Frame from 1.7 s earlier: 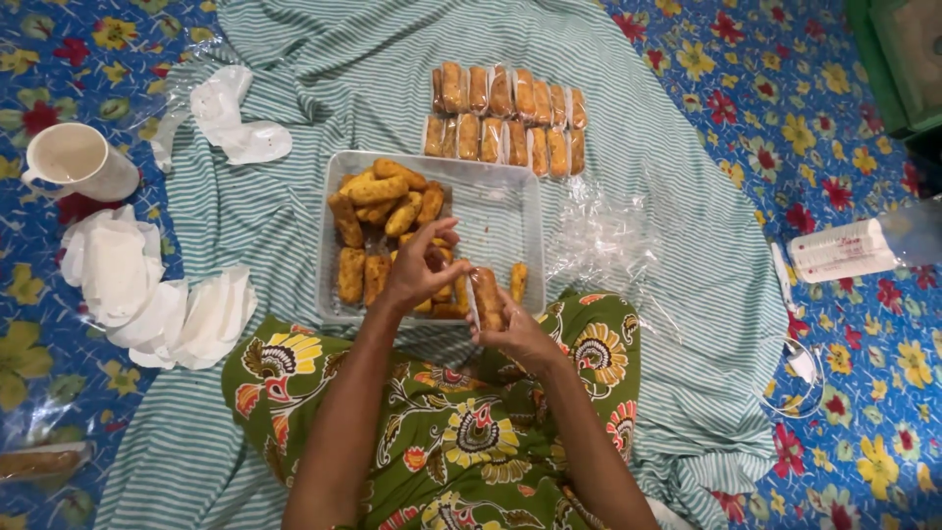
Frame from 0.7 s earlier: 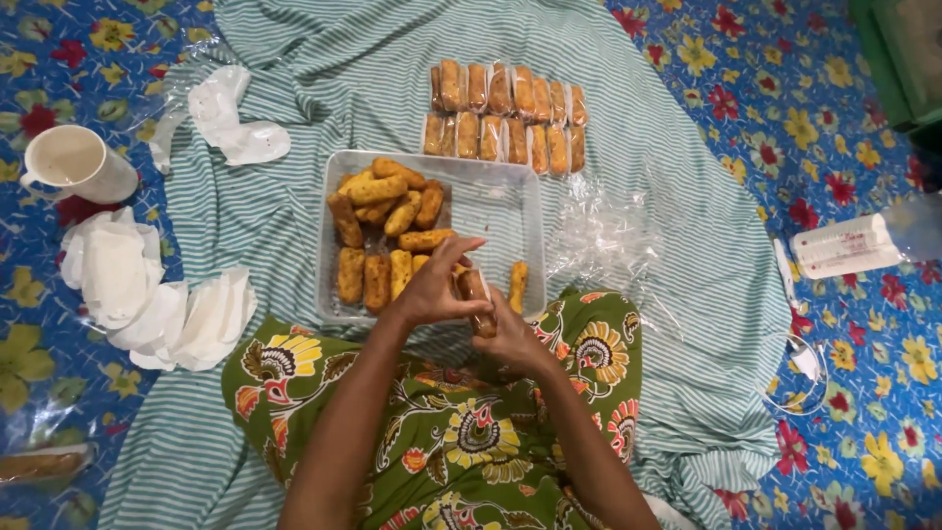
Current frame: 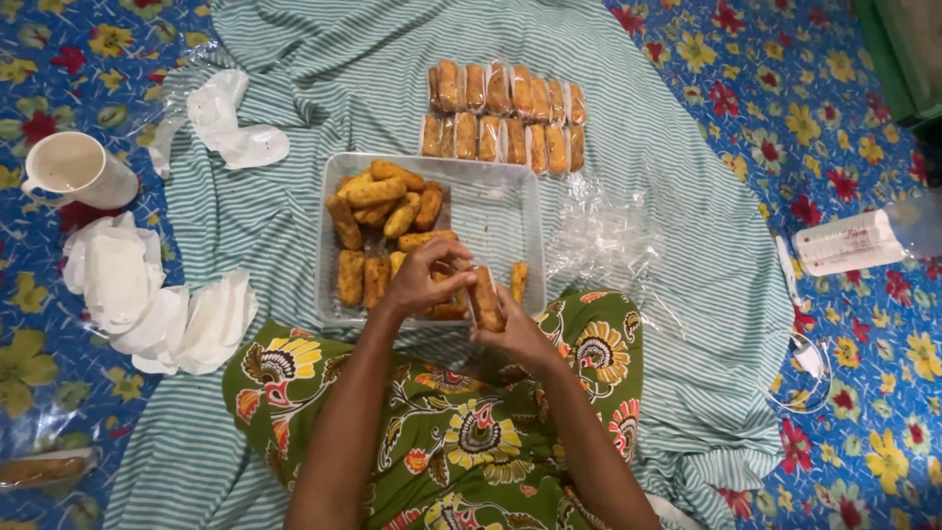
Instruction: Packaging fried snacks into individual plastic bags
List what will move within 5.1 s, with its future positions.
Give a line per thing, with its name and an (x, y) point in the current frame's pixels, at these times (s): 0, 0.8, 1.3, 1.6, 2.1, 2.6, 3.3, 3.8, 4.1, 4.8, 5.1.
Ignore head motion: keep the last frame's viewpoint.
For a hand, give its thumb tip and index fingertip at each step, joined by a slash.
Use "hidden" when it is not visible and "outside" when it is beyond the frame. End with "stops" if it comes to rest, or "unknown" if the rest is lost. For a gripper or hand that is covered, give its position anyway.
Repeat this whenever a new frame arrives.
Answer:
fried snack in clear plastic bag: (484, 299) (487, 299) (487, 301) (488, 300) (485, 303) (482, 307) (483, 308) (484, 306) (485, 305) (489, 302) (531, 293)
left hand: (472, 279)/(468, 257) (464, 275)/(466, 267) (455, 263)/(456, 262) (464, 275)/(467, 268) (458, 266)/(459, 263) (457, 271)/(459, 273) (452, 277)/(466, 276) (453, 277)/(462, 272) (451, 271)/(453, 268) (454, 268)/(442, 262) (460, 280)/(450, 280)
right hand: (473, 342)/(478, 292) (475, 343)/(480, 293) (478, 347)/(481, 298) (479, 346)/(481, 295) (478, 353)/(480, 300) (475, 355)/(476, 304) (475, 353)/(477, 297) (475, 352)/(477, 296) (475, 352)/(478, 298) (480, 349)/(484, 293) (520, 330)/(523, 284)

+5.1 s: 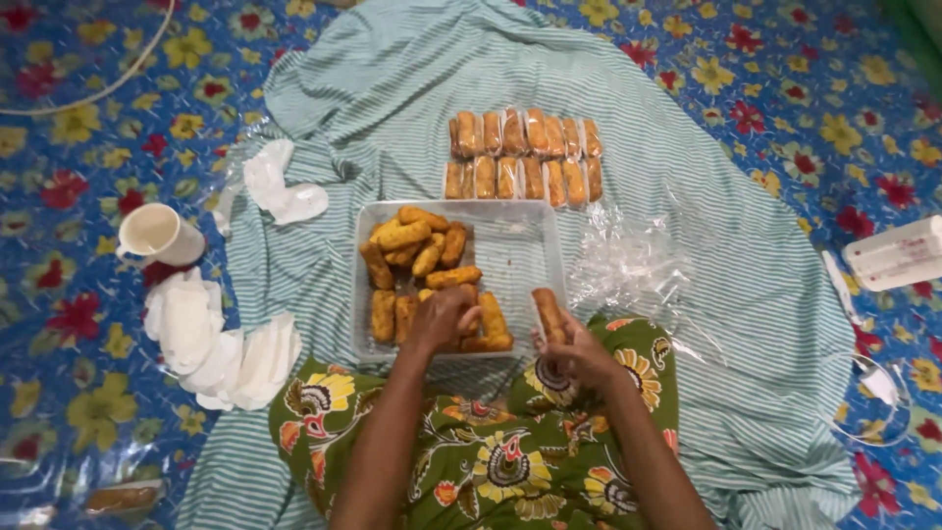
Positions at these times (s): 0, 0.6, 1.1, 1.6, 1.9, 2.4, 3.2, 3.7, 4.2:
fried snack in clear plastic bag: (551, 318) (568, 321) (570, 323) (568, 322) (565, 321) (563, 320) (563, 321) (562, 297) (520, 279)
left hand: (479, 309)/(470, 310) (481, 319)/(474, 321) (483, 333)/(473, 331) (484, 330)/(483, 304) (483, 331)/(473, 329) (483, 328)/(473, 326) (486, 326)/(473, 328) (493, 321)/(487, 318) (506, 315)/(500, 299)
right hand: (541, 355)/(543, 310) (555, 350)/(555, 318) (554, 349)/(553, 319) (553, 348)/(552, 317) (550, 348)/(549, 317) (549, 348)/(548, 315) (549, 349)/(549, 318) (535, 322)/(545, 286) (523, 287)/(524, 260)

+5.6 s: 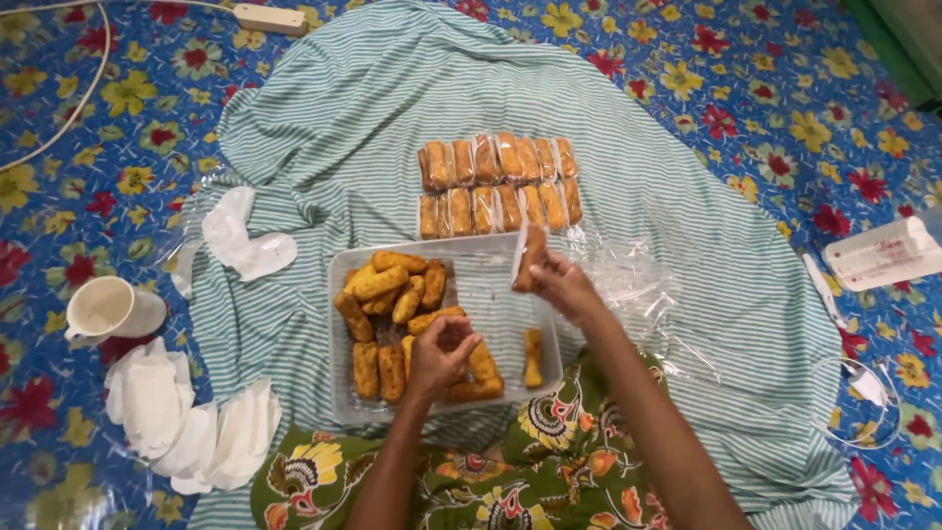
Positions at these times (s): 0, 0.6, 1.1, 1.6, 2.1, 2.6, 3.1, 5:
fried snack in clear plastic bag: (530, 258) (550, 199) (544, 202) stops
left hand: (480, 340)/(468, 323) (473, 331)/(463, 320) (472, 330)/(465, 320) (470, 328)/(464, 320) (464, 317)/(461, 333) (430, 297)/(446, 283) (383, 335)/(414, 343) (425, 314)/(411, 285)
right hand: (533, 266)/(534, 253) (548, 219)/(552, 203) (547, 221)/(552, 206) (554, 216)/(553, 206) (573, 215)/(554, 240) (453, 310)/(470, 265) (422, 323)/(413, 290) (449, 336)/(464, 298)

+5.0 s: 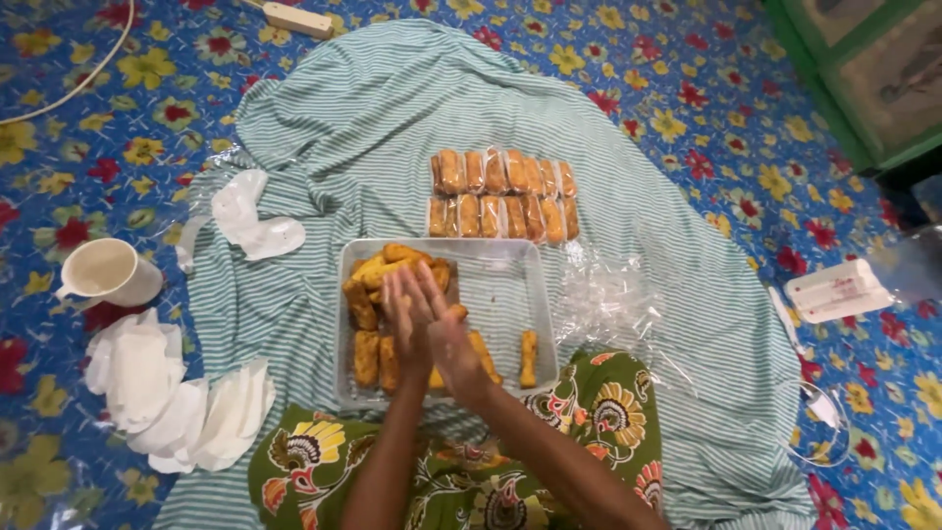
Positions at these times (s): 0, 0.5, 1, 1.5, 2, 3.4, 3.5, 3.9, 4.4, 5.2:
left hand: (418, 306)/(407, 278) (366, 319)/(428, 286) (394, 312)/(427, 281) (364, 327)/(400, 285) (372, 324)/(436, 293) (370, 318)/(412, 293) (375, 321)/(421, 299) (381, 320)/(424, 292) (355, 318)/(386, 282) (393, 319)/(442, 293)
right hand: (441, 329)/(456, 294) (421, 331)/(420, 294) (403, 365)/(418, 320) (363, 354)/(364, 310) (418, 297)/(414, 271) (393, 334)/(394, 293) (404, 322)/(405, 284) (436, 306)/(442, 277) (433, 317)/(435, 284) (449, 306)/(449, 276)

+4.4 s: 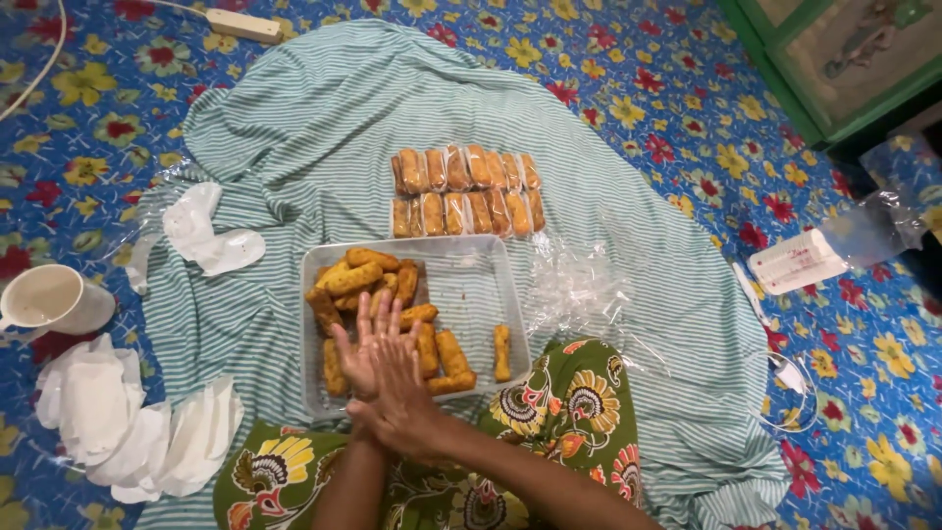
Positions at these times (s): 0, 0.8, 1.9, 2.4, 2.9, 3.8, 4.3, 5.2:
left hand: (333, 330)/(364, 291) (372, 329)/(421, 299) (437, 337)/(426, 319) (395, 328)/(387, 313) (199, 276)/(184, 264) (219, 286)/(193, 260) (283, 375)/(263, 402) (233, 221)/(219, 196)
right hand: (414, 323)/(414, 290) (429, 311)/(428, 281) (448, 341)/(453, 302) (467, 350)/(475, 319) (477, 360)/(478, 332) (483, 366)/(483, 341) (485, 365)/(487, 341) (484, 379)/(483, 351)

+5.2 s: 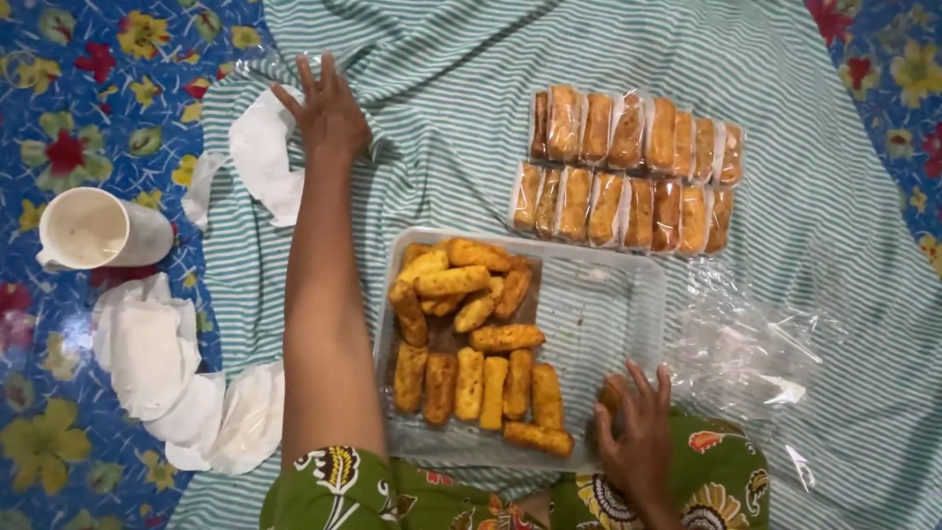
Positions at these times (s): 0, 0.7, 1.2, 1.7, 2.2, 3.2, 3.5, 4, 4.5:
white oval paper liner: (293, 199) (293, 199) (293, 199) (314, 192) (357, 205) (581, 365) (583, 368) (584, 377) (610, 376)
left hand: (347, 114)/(334, 76) (297, 380)/(264, 381) (297, 286)/(291, 286) (288, 202)/(259, 183) (321, 222)/(313, 205) (544, 368)/(538, 356) (551, 380)/(542, 361) (559, 391)/(549, 358) (512, 346)/(499, 339)
right hand: (599, 410)/(609, 379) (588, 395)/(597, 367) (591, 389)/(598, 363) (594, 393)/(602, 368) (581, 374)/(591, 351) (587, 355)/(579, 352) (589, 356)/(586, 347) (593, 354)/(581, 349) (623, 351)/(603, 335)

